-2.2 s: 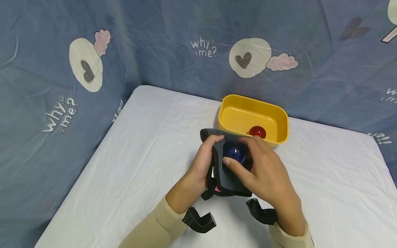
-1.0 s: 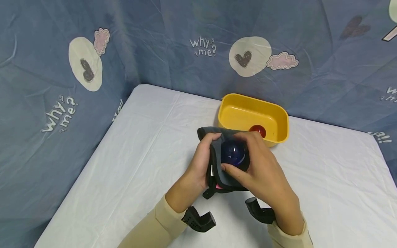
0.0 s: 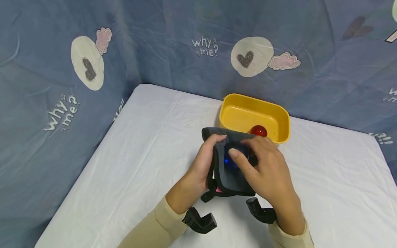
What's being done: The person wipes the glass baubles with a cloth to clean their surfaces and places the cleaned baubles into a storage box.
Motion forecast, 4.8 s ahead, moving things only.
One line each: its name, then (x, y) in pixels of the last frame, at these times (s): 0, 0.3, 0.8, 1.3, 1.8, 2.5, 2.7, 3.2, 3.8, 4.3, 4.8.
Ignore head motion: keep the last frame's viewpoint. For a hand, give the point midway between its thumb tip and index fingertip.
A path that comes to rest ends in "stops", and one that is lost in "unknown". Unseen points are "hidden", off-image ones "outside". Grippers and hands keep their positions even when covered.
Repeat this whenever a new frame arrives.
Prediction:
right hand: (229, 148) (224, 149) (225, 151) (225, 149) (220, 150) (226, 150) (226, 149) (222, 148) (225, 151) (227, 149) (221, 147)

